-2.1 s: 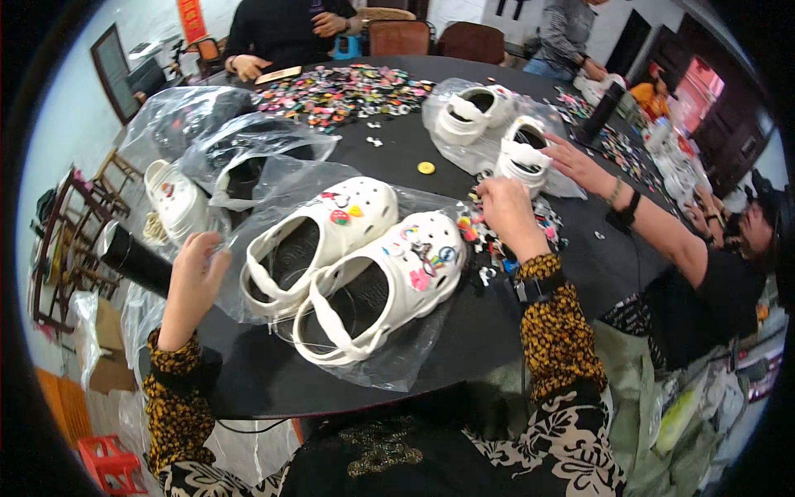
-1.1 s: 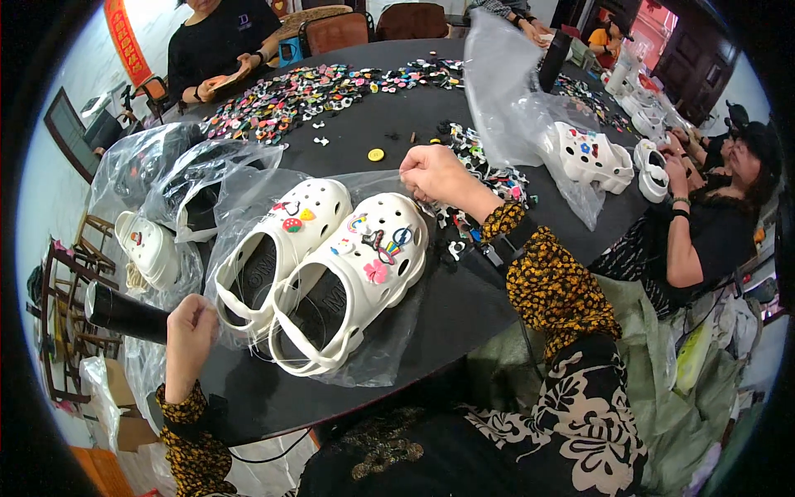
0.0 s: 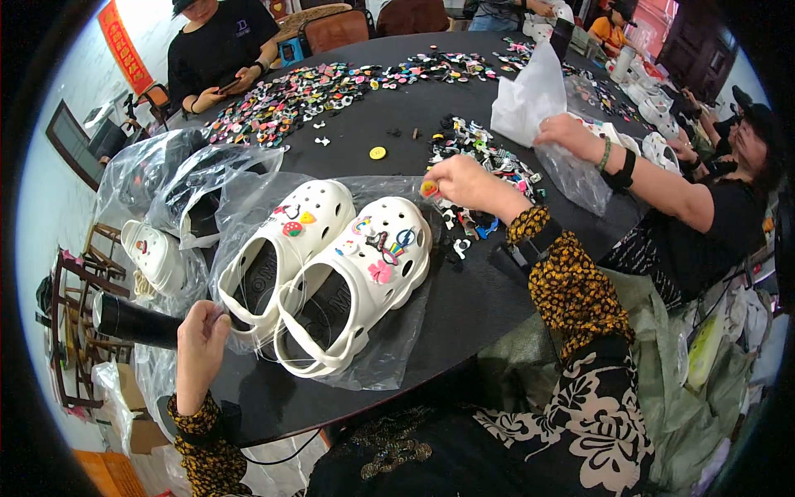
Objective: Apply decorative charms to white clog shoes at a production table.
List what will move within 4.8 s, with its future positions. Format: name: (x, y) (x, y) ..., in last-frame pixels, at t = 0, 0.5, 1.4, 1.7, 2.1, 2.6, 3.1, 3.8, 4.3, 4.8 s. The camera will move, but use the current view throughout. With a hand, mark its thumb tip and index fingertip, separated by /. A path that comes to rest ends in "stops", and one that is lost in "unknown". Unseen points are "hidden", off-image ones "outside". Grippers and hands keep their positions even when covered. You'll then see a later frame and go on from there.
pair of white clogs with strawberry and rainbow charms: (325, 270) (325, 270) (325, 270) (329, 269) (330, 268) (330, 272) (311, 268) (434, 189) (566, 163) (594, 161)
clear plastic shoe bag: (373, 357) (373, 357) (382, 348) (390, 343) (392, 338) (414, 331) (351, 345) (435, 293) (554, 215) (532, 204)
small orange charm: (429, 189) (439, 166) (439, 166) (439, 166) (439, 166) (439, 166) hidden hidden hidden hidden
left hand: (224, 318)/(218, 317) (219, 315)/(219, 316) (216, 267)/(225, 272) (229, 273)/(236, 281) (234, 266)/(240, 262) (234, 276)/(237, 266) (216, 281)/(217, 277) (281, 168)/(298, 160) (506, 106)/(510, 106) (579, 190)/(565, 164)
right hand: (440, 186)/(425, 185) (449, 194)/(446, 192) (439, 312)/(431, 295) (434, 317)/(427, 304) (429, 296)/(425, 290) (423, 260)/(422, 256) (414, 224)/(408, 219) (541, 127)/(538, 127) (630, 128)/(627, 127) (638, 162)/(632, 154)

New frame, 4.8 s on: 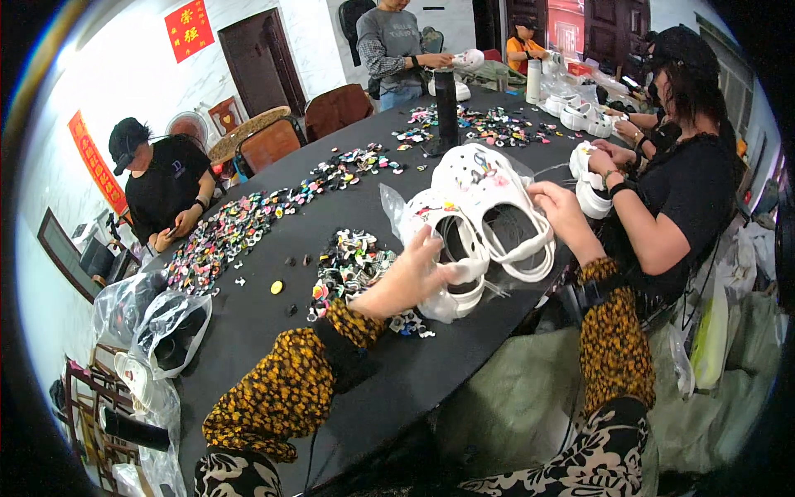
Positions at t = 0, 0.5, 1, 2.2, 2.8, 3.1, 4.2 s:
pair of white clogs with strawberry and rainbow charms: (477, 224) (470, 218) (467, 201) (456, 210) stops
clear plastic shoe bag: (429, 292) (394, 217) (392, 209) (378, 273) stops
left hand: (452, 271)/(439, 244) (457, 304)/(440, 240) (466, 267)/(437, 218) (211, 361)/(215, 361) (154, 359)/(166, 332) (165, 335)/(183, 317) (165, 339)/(181, 338)
right hand: (538, 197)/(529, 190) (502, 253)/(513, 197) (503, 221)/(516, 177) (215, 392)/(218, 382) (259, 471)/(275, 371) (628, 384)/(617, 383) (551, 418)/(550, 418)

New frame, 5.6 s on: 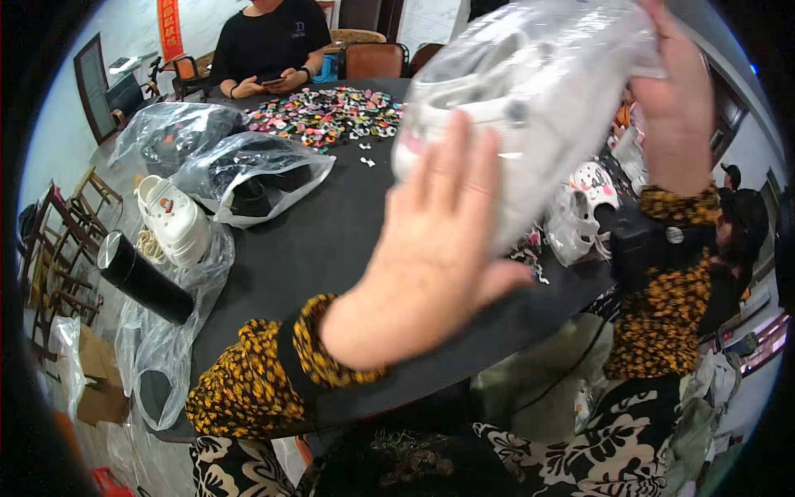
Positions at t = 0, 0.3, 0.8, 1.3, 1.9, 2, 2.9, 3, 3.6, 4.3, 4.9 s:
white clog with sunglasses charm: (484, 143) (371, 182) (371, 212) (371, 218) (371, 218) (371, 218) (371, 218) (371, 218) (350, 226) (421, 254) (441, 275)
white clog with pink and orange charms: (509, 75) (384, 129) (410, 183) (412, 185) (412, 185) (412, 185) (412, 185) (412, 185) (388, 172) (434, 170) (456, 189)
clear plastic shoe bag: (522, 106) (394, 147) (414, 244) (418, 225) (409, 238) (414, 234) (405, 246) (400, 245) (392, 237) (442, 228) (433, 225)
left hand: (502, 274)/(481, 129) (320, 166)/(289, 99) (401, 264)/(403, 221) (429, 324)/(423, 292) (389, 270)/(391, 268) (400, 270)/(401, 267) (399, 294)/(404, 287) (404, 297)/(410, 288) (440, 320)/(436, 304) (324, 193)/(313, 184) (302, 180)/(313, 182)
right hand: outside (486, 136)/(475, 125) (437, 314)/(427, 307) (450, 308)/(456, 288) (446, 327)/(449, 320) (452, 333)/(454, 322) (404, 247)/(404, 213) (399, 235)/(405, 203) (403, 214)/(412, 202) (496, 229)/(485, 205) (518, 247)/(511, 226)

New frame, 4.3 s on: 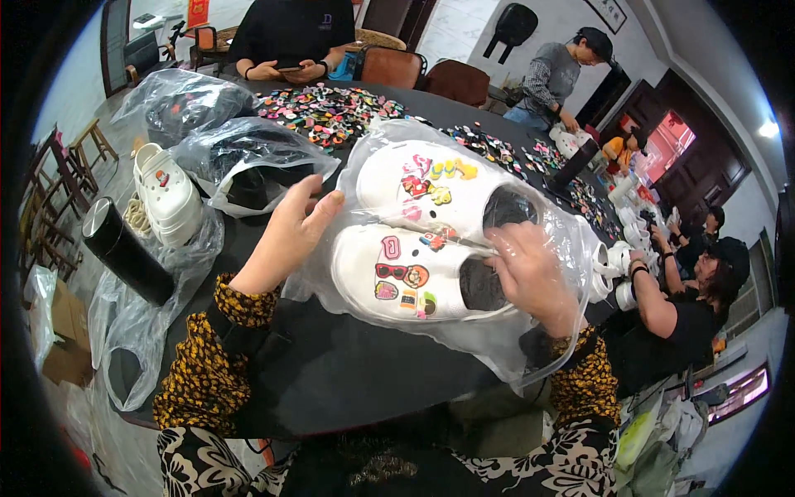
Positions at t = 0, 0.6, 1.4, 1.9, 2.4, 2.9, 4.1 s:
white clog with sunglasses charm: (422, 273) (438, 297) (464, 327) (532, 305) (434, 263) (340, 264) (386, 236)
white clog with pink and orange charms: (447, 193) (465, 215) (493, 263) (573, 252) (500, 226) (429, 272) (408, 284)
clear plastic shoe bag: (441, 248) (432, 244) (347, 235) (333, 238) (306, 199) stops
left hand: (335, 196)/(324, 184) (315, 178)/(325, 183) (253, 157)/(261, 157) (240, 159)/(235, 136) (396, 282)/(381, 240) (328, 263)/(317, 229) (378, 287)/(373, 269)
right hand: (496, 259)/(490, 235) (514, 280)/(511, 259) (522, 315)/(522, 299) (585, 312)/(591, 293) (490, 301)/(501, 281) (409, 336)/(410, 309) (426, 217)/(416, 214)

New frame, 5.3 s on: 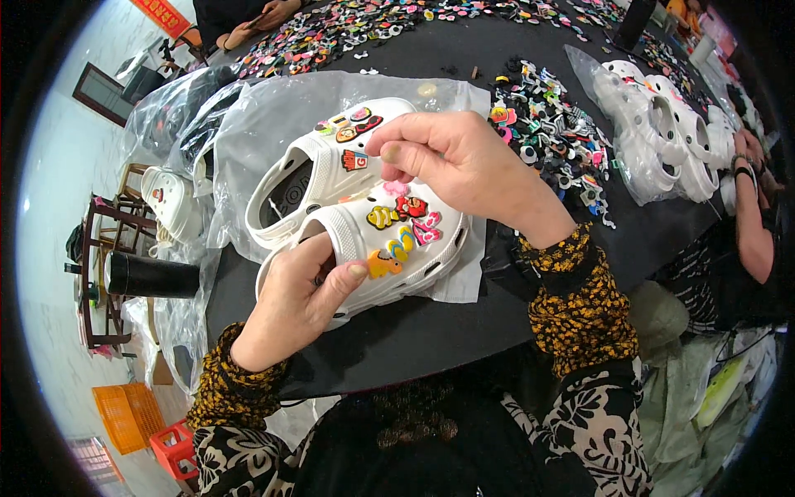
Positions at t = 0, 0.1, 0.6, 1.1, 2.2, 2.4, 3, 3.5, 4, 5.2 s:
red fish charm: (411, 206) (411, 206) (411, 206) hidden (480, 135) (500, 128) hidden hidden hidden hidden
pink sandals charm: (427, 229) (427, 229) (427, 229) (427, 229) (427, 229) (427, 229) (427, 229) (427, 229) (423, 233) (514, 81)
left hand: (358, 265)/(352, 245) (364, 262)/(358, 242) (368, 264)/(368, 251) (364, 262)/(364, 262) (361, 262)/(359, 267) (362, 261)/(366, 263) (361, 263)/(362, 263) (361, 261)/(364, 261) (363, 254)/(368, 253) (369, 248)/(372, 248)
right hand: (389, 153)/(372, 151) (386, 158)/(371, 156) (383, 164)/(376, 168) (371, 189)/(373, 180) (463, 62)/(442, 83) (483, 55)/(456, 72) (549, 61)/(546, 71) (415, 127)/(414, 134) (417, 208)/(406, 193) (503, 78)/(506, 77)

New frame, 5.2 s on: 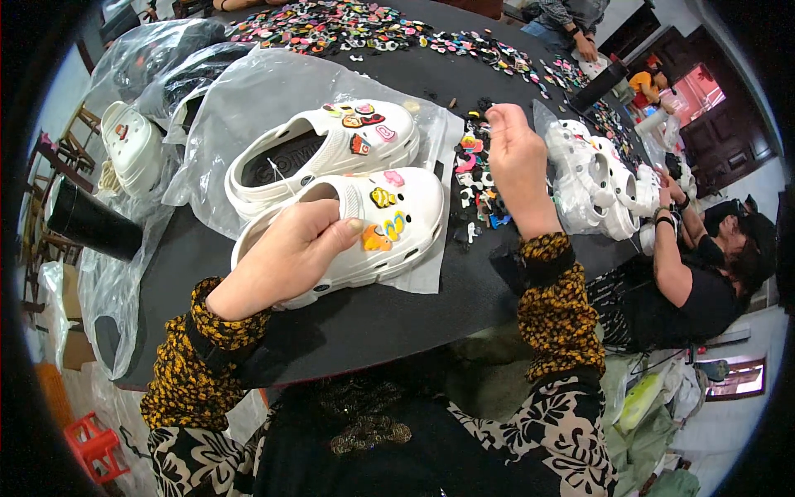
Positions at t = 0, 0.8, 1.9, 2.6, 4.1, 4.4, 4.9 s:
yellow and blue flip-flop charm: (393, 226) (393, 226) (383, 230) (493, 114) hidden hidden hidden
yellow striped fish charm: (383, 198) (383, 198) (383, 198) (383, 198) (383, 163) (474, 111) hidden
left hand: (357, 227)/(349, 231) (353, 224)/(343, 238) (350, 220)/(341, 235) (360, 227)/(355, 228) (352, 226)/(353, 232) (358, 229)/(360, 230) (354, 249)/(337, 244)
right hand: (491, 114)/(492, 114) (414, 198)/(401, 186) (379, 232)/(377, 209) (489, 121)/(487, 118) (372, 170)/(376, 151) (475, 116)/(473, 115) (502, 135)/(504, 140)

